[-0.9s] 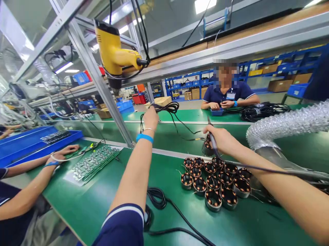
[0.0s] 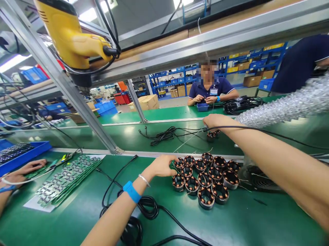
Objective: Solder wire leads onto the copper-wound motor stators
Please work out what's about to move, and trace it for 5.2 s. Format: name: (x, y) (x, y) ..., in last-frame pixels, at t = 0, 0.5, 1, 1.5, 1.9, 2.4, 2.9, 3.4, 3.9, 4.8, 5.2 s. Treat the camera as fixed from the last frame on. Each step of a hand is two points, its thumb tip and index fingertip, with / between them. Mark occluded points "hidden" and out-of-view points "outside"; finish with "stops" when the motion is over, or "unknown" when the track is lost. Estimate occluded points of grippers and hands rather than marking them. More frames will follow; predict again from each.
soldering iron: (251, 179) outside outside outside outside outside outside outside outside outside outside
pair of wired stators: (212, 133) (238, 145) stops
copper-wound stator: (177, 166) (175, 184) (166, 207) (191, 222) (206, 243) outside outside outside outside outside outside
copper-wound stator: hidden hidden (162, 194) (182, 213) (193, 233) (269, 231) (268, 223) stops
hanging solder wire: (186, 141) (186, 141) (178, 153) (188, 159) (207, 147) (248, 133) (219, 130) (225, 114) (231, 119) (236, 134) (238, 140)
left hand: (173, 171)/(175, 162) (170, 180)/(168, 180) (162, 201)/(161, 201) (187, 215)/(175, 226) (196, 233)/(190, 244) (266, 243)/(256, 224) outside outside outside outside outside
right hand: (204, 131)/(205, 127) outside outside outside outside outside outside outside outside outside unknown

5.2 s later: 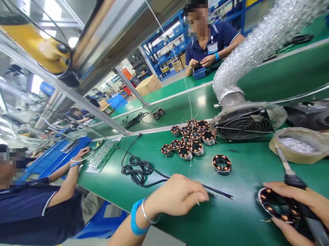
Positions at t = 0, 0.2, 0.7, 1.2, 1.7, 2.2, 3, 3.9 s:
soldering iron: (295, 207) (300, 207) (314, 208) (304, 211) (301, 206) (257, 202) (285, 202) outside
copper-wound stator: (267, 205) (269, 205) (273, 204) (277, 212) (273, 208) hidden hidden (275, 200)
coiled black power cord: (141, 165) (141, 166) (142, 172) (143, 173) (143, 172) (143, 171) (145, 171) (146, 170)
hanging solder wire: (188, 99) (166, 99) (183, 80) (187, 84) (185, 72) (182, 78) (184, 84) (185, 90)
left hand: (206, 196)/(211, 204) (195, 191)/(196, 189) (228, 200)/(223, 203) (256, 200)/(245, 212) (254, 191)/(249, 197) (245, 194)/(246, 201) (249, 189)/(240, 195) (243, 181)/(240, 189)

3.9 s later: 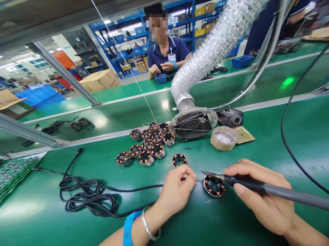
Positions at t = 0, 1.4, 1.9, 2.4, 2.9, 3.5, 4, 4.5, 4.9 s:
soldering iron: (254, 186) (252, 198) (234, 184) (222, 186) (223, 182) (252, 195) (254, 202) (252, 219) (256, 213)
coiled black power cord: (89, 194) (99, 188) (97, 189) (99, 188) (100, 189) (97, 191) (98, 189) stops
hanging solder wire: (142, 92) (146, 97) (143, 97) (143, 97) (140, 97) (139, 96) (141, 97) (142, 99) (142, 99)
left hand: (195, 175)/(194, 183) (197, 176)/(195, 184) (199, 176)/(195, 185) (202, 178)/(196, 187) (201, 176)/(192, 183) (199, 179)/(193, 186) stops
right hand: (236, 179)/(228, 176) (239, 194)/(226, 189) (216, 175)/(206, 167) (208, 180)/(197, 175) (209, 182)/(202, 169) (237, 190)/(223, 173) (241, 198)/(232, 194) (244, 210)/(229, 207) (249, 207)/(235, 202)

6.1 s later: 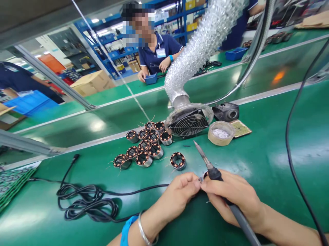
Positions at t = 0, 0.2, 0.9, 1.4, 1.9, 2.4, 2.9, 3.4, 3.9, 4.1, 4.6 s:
soldering iron: (224, 191) (224, 187) (227, 186) (251, 200) (253, 216) (247, 220) (250, 231) (253, 218) (255, 165) (227, 179) (215, 177)
coiled black power cord: (88, 201) (86, 201) (86, 201) (82, 204) (80, 204) (80, 205) (80, 204) (81, 203) (80, 205) (82, 204) (86, 196)
hanging solder wire: (133, 96) (132, 91) (131, 90) (129, 91) (135, 93) (137, 96) (138, 98) (138, 98) (136, 96) (130, 93) (108, 95)
left hand: (203, 180)/(196, 190) (202, 177)/(192, 187) (200, 174)/(191, 184) (199, 178)/(191, 187) (199, 180)/(191, 190) (198, 180)/(191, 190) (197, 181)/(191, 190) (196, 182)/(192, 190) (197, 179)/(194, 188) (193, 177)/(193, 185) (198, 181)/(194, 186)
right hand: (212, 186)/(200, 188) (212, 188)/(204, 185) (214, 180)/(205, 176) (239, 193)/(224, 178) (239, 204)/(231, 203) (236, 211)/(225, 210) (240, 218)/(227, 215) (245, 210)/(230, 203) (236, 152)/(229, 145) (214, 174)/(207, 171) (208, 178)/(201, 179)

